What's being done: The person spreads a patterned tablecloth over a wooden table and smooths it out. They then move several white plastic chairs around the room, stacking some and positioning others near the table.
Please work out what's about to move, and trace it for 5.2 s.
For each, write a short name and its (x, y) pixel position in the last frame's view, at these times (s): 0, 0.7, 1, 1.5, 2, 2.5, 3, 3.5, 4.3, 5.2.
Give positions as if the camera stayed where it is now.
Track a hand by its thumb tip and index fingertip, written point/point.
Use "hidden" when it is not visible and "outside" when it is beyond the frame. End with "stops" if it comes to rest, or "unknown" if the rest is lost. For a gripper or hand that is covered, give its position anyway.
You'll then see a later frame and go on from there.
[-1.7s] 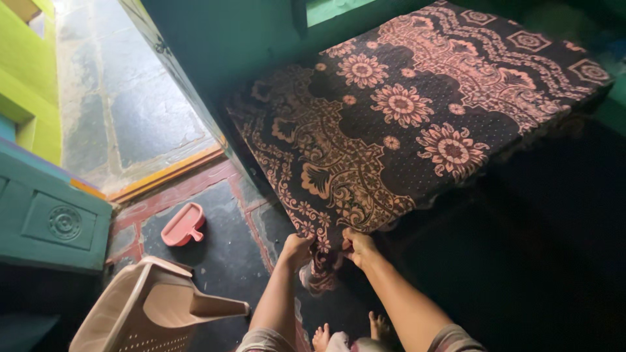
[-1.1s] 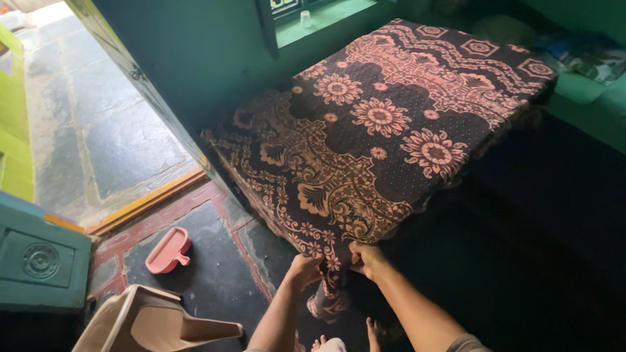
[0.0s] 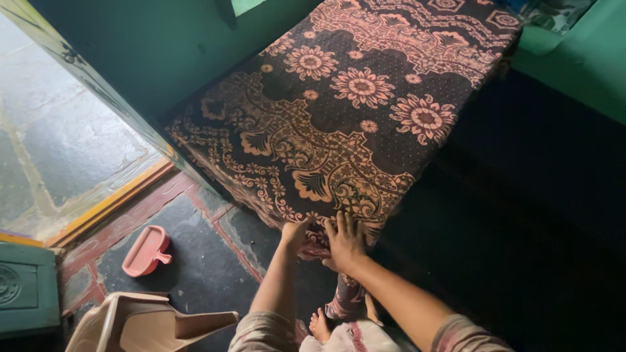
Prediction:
table covered with patterned tablecloth: (350, 100) (348, 97) (352, 101) (357, 104) (368, 114) (374, 118) (369, 120) (380, 123) (383, 129) (392, 138)
left hand: (310, 217)/(307, 225) (310, 220)/(315, 229) (319, 227)/(324, 231) (338, 239)/(337, 246) (364, 256)/(365, 264) (348, 258)/(351, 258) (266, 220)/(242, 215) (220, 192)/(209, 182) (230, 191)/(209, 196) (239, 207)/(221, 212)
right hand: (327, 261)/(329, 219) (335, 249)/(326, 223) (349, 254)/(334, 229) (371, 265)/(353, 242) (404, 283)/(382, 263) (380, 299)/(372, 269) (326, 256)/(321, 265) (352, 245)/(343, 245) (350, 267)/(346, 263) (373, 275)/(366, 273)

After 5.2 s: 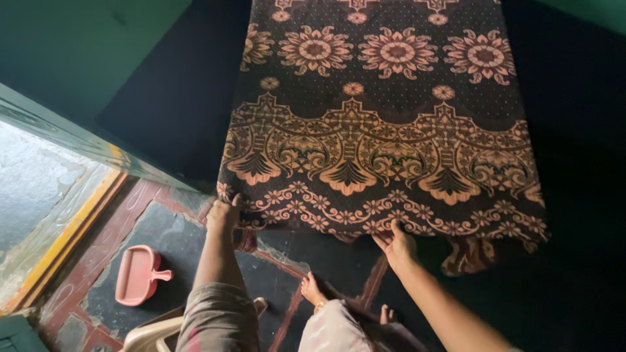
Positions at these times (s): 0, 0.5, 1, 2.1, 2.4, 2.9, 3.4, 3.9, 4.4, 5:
table covered with patterned tablecloth: (379, 78) (379, 78) (393, 83) (401, 101) (402, 97) (410, 107) (408, 102) (406, 97) (409, 115) (400, 124)
left hand: (239, 195)/(220, 207) (243, 205)/(223, 217) (281, 230)/(263, 243) (328, 281)/(307, 292) (325, 265)/(309, 273) (309, 204)/(307, 194) (299, 198)/(297, 206) (296, 196)/(298, 205) (324, 229)/(323, 225) (338, 243)/(346, 256)
right hand: (394, 220)/(386, 220) (400, 225)/(394, 224) (439, 229)/(431, 228) (490, 237)/(484, 245) (469, 233)/(495, 241) (292, 289)/(305, 249) (298, 272)/(310, 238) (295, 275)/(304, 240) (333, 303)/(337, 268) (368, 332)/(366, 296)

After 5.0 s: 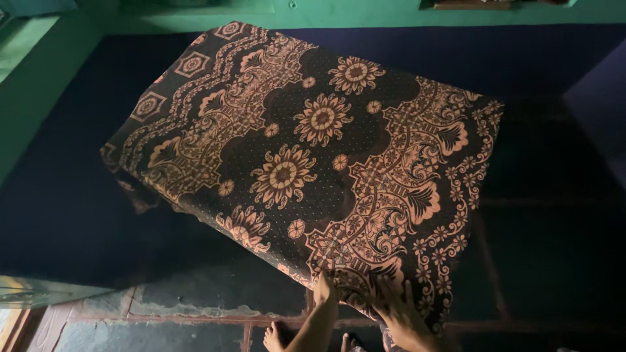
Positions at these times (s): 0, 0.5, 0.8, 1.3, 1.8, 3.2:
left hand: (321, 266)/(333, 273) (300, 260)/(302, 267) (253, 263)/(255, 271) (176, 267)/(176, 273) (142, 233)/(146, 236) (112, 156)/(99, 156)
right hand: (387, 320)/(369, 290) (371, 308)/(365, 278) (334, 290)/(321, 269) (258, 279)/(242, 258) (206, 227)/(184, 207) (156, 200)/(147, 176)

